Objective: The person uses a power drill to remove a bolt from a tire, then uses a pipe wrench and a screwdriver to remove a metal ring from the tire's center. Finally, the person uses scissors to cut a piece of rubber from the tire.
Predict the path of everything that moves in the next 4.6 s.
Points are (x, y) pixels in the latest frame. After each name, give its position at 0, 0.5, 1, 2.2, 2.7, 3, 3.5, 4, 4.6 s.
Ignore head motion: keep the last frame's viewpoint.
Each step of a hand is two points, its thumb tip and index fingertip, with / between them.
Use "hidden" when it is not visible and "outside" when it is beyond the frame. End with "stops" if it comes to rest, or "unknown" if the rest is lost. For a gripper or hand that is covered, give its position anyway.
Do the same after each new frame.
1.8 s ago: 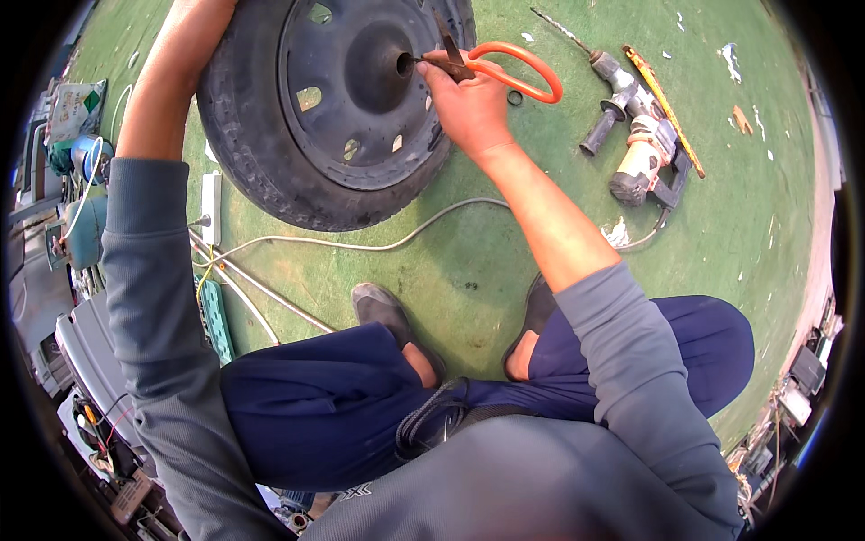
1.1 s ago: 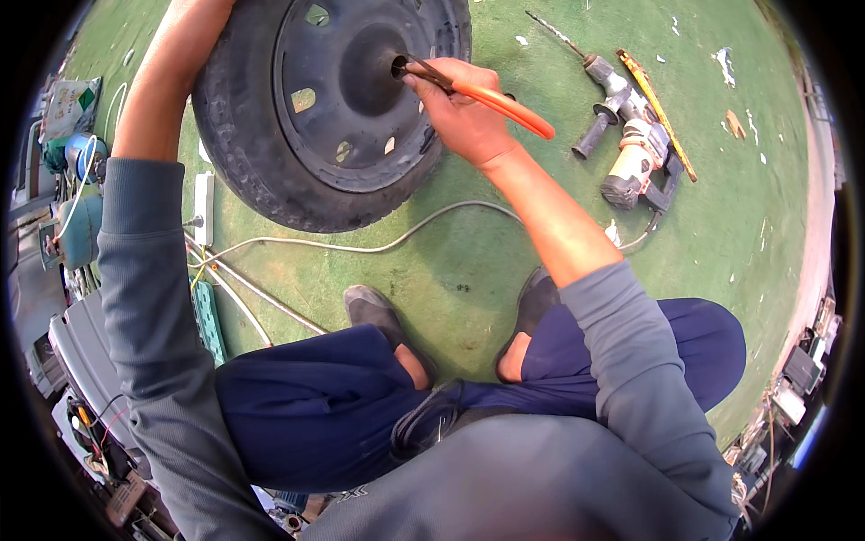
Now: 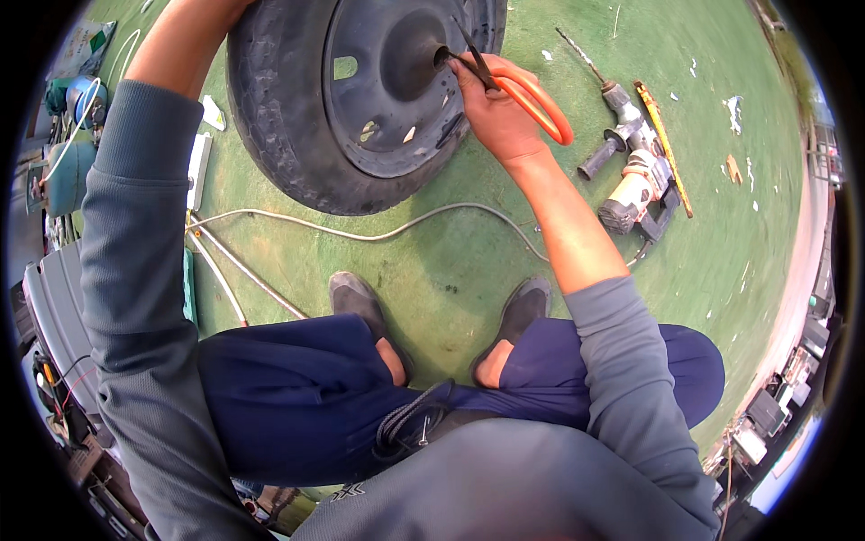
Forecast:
wheel with black tire and metal rim: (372, 60) (387, 65) (390, 61) (357, 53) (358, 53) (361, 57) (370, 60) stops
orange-handled scissors: (497, 84) (523, 85) (514, 72) (434, 104) (419, 102) (426, 100) (479, 55) (474, 54) (472, 59)
left hand: outside outside outside outside outside outside outside outside (201, 31)/(195, 20)
right hand: (456, 64)/(459, 67) (473, 71)/(472, 83) (468, 68)/(468, 77) (427, 80)/(414, 112) (418, 71)/(405, 96) (427, 67)/(412, 91) (463, 69)/(483, 75) (476, 67)/(483, 69) (486, 79)/(484, 72)

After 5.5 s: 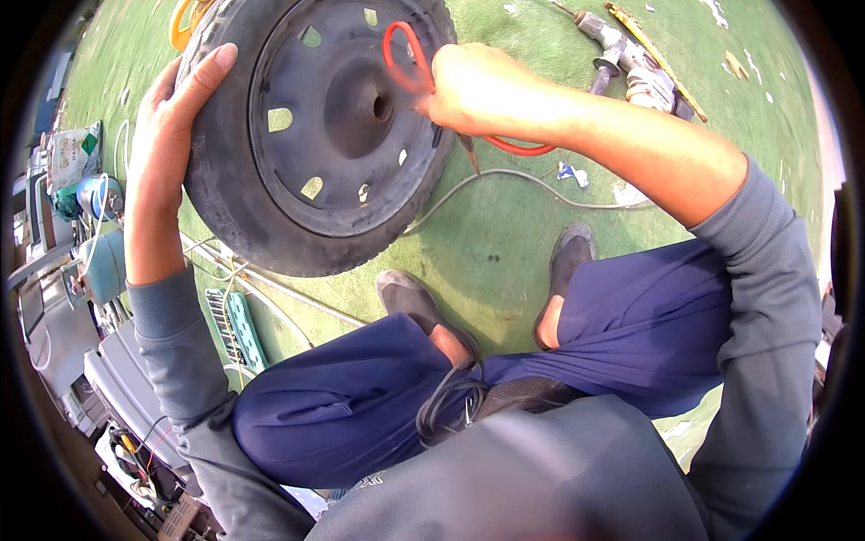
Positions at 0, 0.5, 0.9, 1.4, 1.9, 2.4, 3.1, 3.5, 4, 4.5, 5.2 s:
wheel with black tire and metal rim: (327, 114) (335, 109) (328, 121) (316, 138) (311, 145) (304, 166) (294, 184) (294, 180) (286, 168) (270, 173) (328, 151)
orange-handled scissors: (449, 108) (453, 111) (442, 125) (422, 150) (396, 166) (387, 188) (520, 150) (543, 154) stops
left hand: (223, 47)/(216, 51) (248, 36)/(248, 43) (233, 96)/(221, 80) (215, 140)/(210, 119) (212, 115)/(203, 111) (186, 182)/(182, 167) (183, 228)/(182, 208) (181, 241)/(168, 216) (185, 249)/(160, 213) (181, 206)/(165, 170) (365, 229)/(362, 218)
right hand: (427, 109)/(459, 107) (424, 108)/(459, 107) (417, 125)/(456, 133) (402, 152)/(429, 166) (376, 156)/(406, 171) (361, 165)/(375, 191) (513, 158)/(526, 156) (482, 141)/(484, 97) (430, 53)/(445, 28) (351, 37)/(381, 30) (570, 48)/(550, 36)

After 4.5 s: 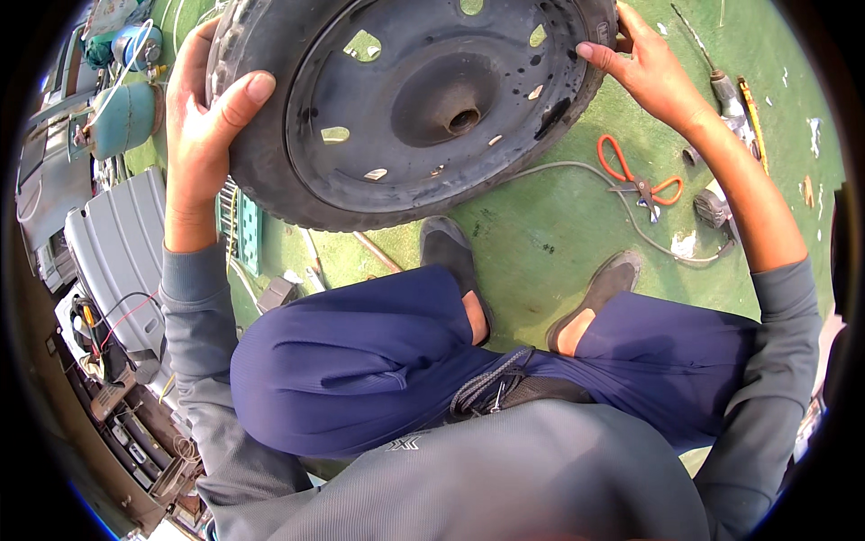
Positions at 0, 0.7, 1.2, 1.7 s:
wheel with black tire and metal rim: (412, 81) (461, 80) (690, 149) (692, 145)
left hand: (261, 76)/(243, 20) (473, 187)/(460, 166) (568, 154)/(551, 152) (532, 211)/(525, 175)
right hand: outside (753, 158)/(730, 119) (810, 165)/(790, 153) unknown

